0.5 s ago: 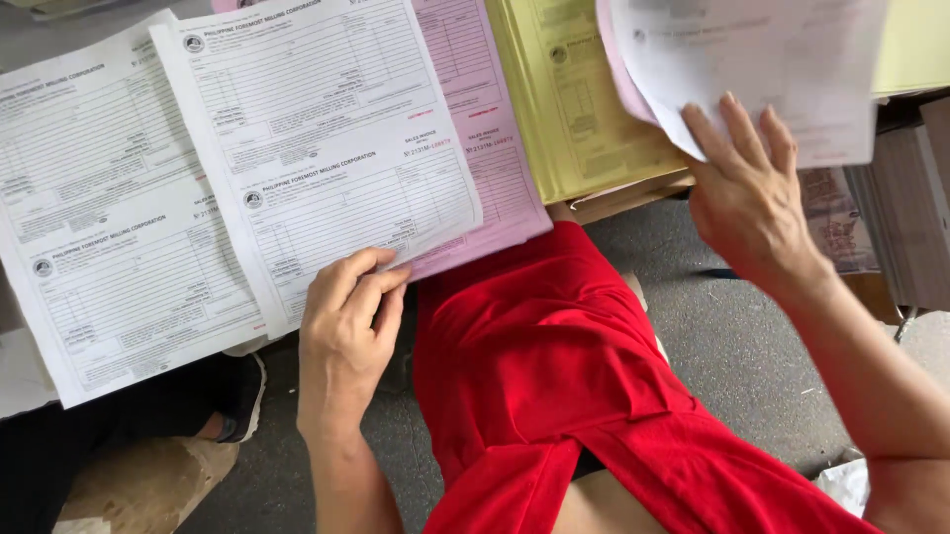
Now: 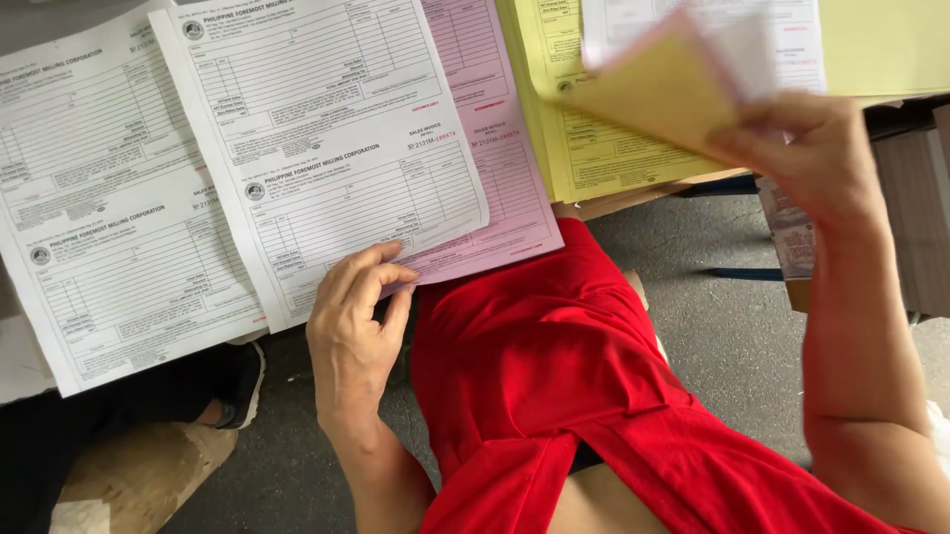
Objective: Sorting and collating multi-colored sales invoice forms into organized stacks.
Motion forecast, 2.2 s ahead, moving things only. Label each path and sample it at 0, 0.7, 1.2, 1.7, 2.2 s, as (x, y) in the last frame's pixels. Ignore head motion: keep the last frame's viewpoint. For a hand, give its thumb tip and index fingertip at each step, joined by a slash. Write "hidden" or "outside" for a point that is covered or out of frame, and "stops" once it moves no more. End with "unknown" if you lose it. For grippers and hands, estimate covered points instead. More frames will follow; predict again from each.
bunch of collated white, pink and yellow forms: (698, 71) (444, 69) (676, 105) (708, 42) (689, 42)
white invoice sheet: (324, 148) (307, 73) (544, 147) hidden hidden
white invoice sheet: (116, 215) (116, 215) (120, 203) (330, 139) (308, 137)
pink invoice sheet: (490, 141) (437, 183) hidden hidden hidden
left hand: (407, 280)/(401, 275) (217, 350)/(186, 308) (132, 376)/(98, 371) (416, 280)/(413, 246) (401, 260)/(405, 236)
right hand: (717, 140)/(726, 126) (485, 193)/(488, 78) (713, 171)/(717, 141) (721, 181)/(708, 151) (715, 175)/(705, 155)

